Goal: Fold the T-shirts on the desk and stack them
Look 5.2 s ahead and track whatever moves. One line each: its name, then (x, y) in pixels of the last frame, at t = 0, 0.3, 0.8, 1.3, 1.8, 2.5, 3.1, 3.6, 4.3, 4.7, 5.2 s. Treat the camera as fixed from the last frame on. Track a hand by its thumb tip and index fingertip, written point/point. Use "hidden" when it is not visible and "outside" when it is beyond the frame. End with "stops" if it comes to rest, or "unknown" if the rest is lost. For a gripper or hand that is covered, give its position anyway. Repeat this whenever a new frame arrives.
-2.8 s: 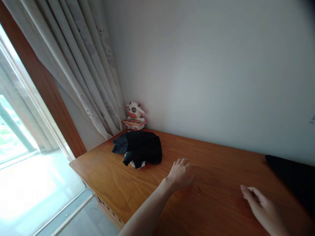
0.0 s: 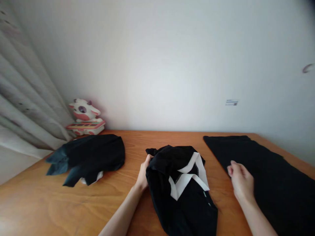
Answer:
black T-shirt with white trim: (180, 187) (135, 167) (66, 136) (96, 148) stops
black T-shirt with PAWS print: (271, 177) (271, 177) (271, 177) (271, 177) (271, 177) (271, 177) (306, 210) (282, 200) (185, 182) (175, 178) (134, 139)
right hand: (231, 161)/(231, 169) (217, 165)/(219, 173) unknown

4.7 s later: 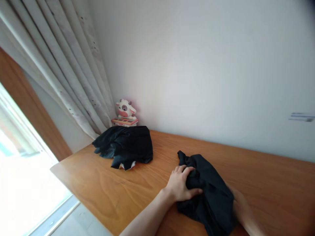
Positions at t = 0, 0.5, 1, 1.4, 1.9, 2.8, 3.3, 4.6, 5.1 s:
black T-shirt with PAWS print: (207, 190) (169, 139) (129, 141) stops
left hand: (201, 197)/(195, 168) (156, 143)/(155, 139) (131, 138)/(122, 129) (169, 155)/(168, 140) (191, 182)/(190, 171) (192, 183)/(191, 172) (192, 183)/(191, 173) (201, 194)/(188, 167) (201, 197)/(187, 167)
right hand: (217, 187)/(213, 182) (226, 180)/(221, 181) (222, 182)/(218, 182) (224, 182)/(222, 180) (218, 188)/(220, 179) stops

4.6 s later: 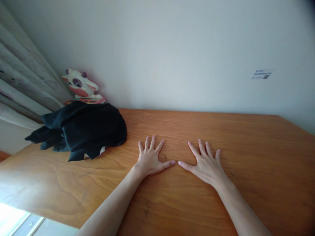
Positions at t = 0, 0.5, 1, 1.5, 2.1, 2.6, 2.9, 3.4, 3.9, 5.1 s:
left hand: (174, 162)/(163, 140) (175, 165)/(163, 140) (172, 164)/(160, 138) (170, 164)/(156, 139) unknown

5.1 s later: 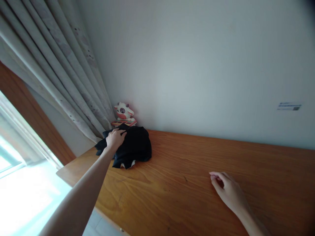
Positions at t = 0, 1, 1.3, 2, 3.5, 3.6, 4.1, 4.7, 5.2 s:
black T-shirt with PAWS print: (129, 141) (204, 182) (204, 184) (210, 177) (207, 167) (205, 167) (205, 169) (212, 187) (193, 180)
left hand: (127, 133)/(125, 131) (190, 166)/(190, 161) (193, 174)/(194, 159) (183, 163)/(185, 163) (172, 160)/(170, 148) (183, 168)/(179, 155) (180, 166)/(180, 164) (177, 164)/(174, 156) (156, 155)/(156, 147)
right hand: (212, 176)/(210, 175) (208, 183)/(216, 168) (216, 173)/(220, 172) (235, 168)/(250, 167) unknown

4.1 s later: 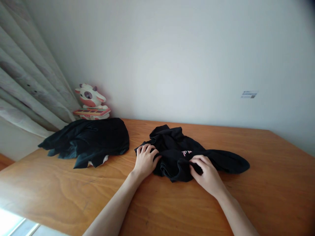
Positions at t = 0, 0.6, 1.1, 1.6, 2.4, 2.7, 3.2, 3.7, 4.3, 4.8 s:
black T-shirt with PAWS print: (183, 155) (189, 171) (172, 168) (172, 169) (181, 176) (182, 179) (182, 178) (175, 183) (175, 186) (176, 179)
left hand: (159, 155)/(159, 153) (157, 154)/(154, 146) (133, 147)/(133, 138) (156, 173)/(153, 178) (151, 155)/(154, 152) (151, 151)/(150, 145) (153, 142)/(153, 143) (143, 141)/(144, 136) (155, 155)/(154, 154) (144, 138)/(141, 138)
right hand: (192, 164)/(189, 163) (227, 157)/(225, 152) (203, 157)/(210, 148) (197, 165)/(195, 161) (212, 158)/(210, 152) (211, 154)/(215, 156) (216, 156)/(216, 152) (210, 157)/(212, 160) (205, 163)/(203, 154) (229, 153)/(232, 151)

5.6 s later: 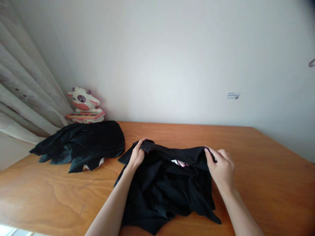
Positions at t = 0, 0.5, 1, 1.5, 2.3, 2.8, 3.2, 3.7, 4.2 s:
black T-shirt with PAWS print: (168, 182) (168, 167) (165, 176) (168, 172) (174, 174) (175, 175) (170, 184) (172, 185) (171, 191)
left hand: (143, 148)/(147, 139) (136, 133)/(144, 123) (135, 134)/(138, 132) (153, 171)/(152, 159) (145, 166)/(142, 166) (149, 147)/(149, 147) (140, 159)/(129, 170) (153, 152)/(153, 149) (143, 173)/(138, 172)
right hand: (206, 151)/(205, 149) (226, 138)/(230, 136) (218, 150)/(215, 143) (203, 183)/(202, 173) (222, 167)/(225, 169) (205, 152)/(205, 157) (222, 170)/(227, 174) (202, 153)/(200, 151) (227, 178)/(209, 157)

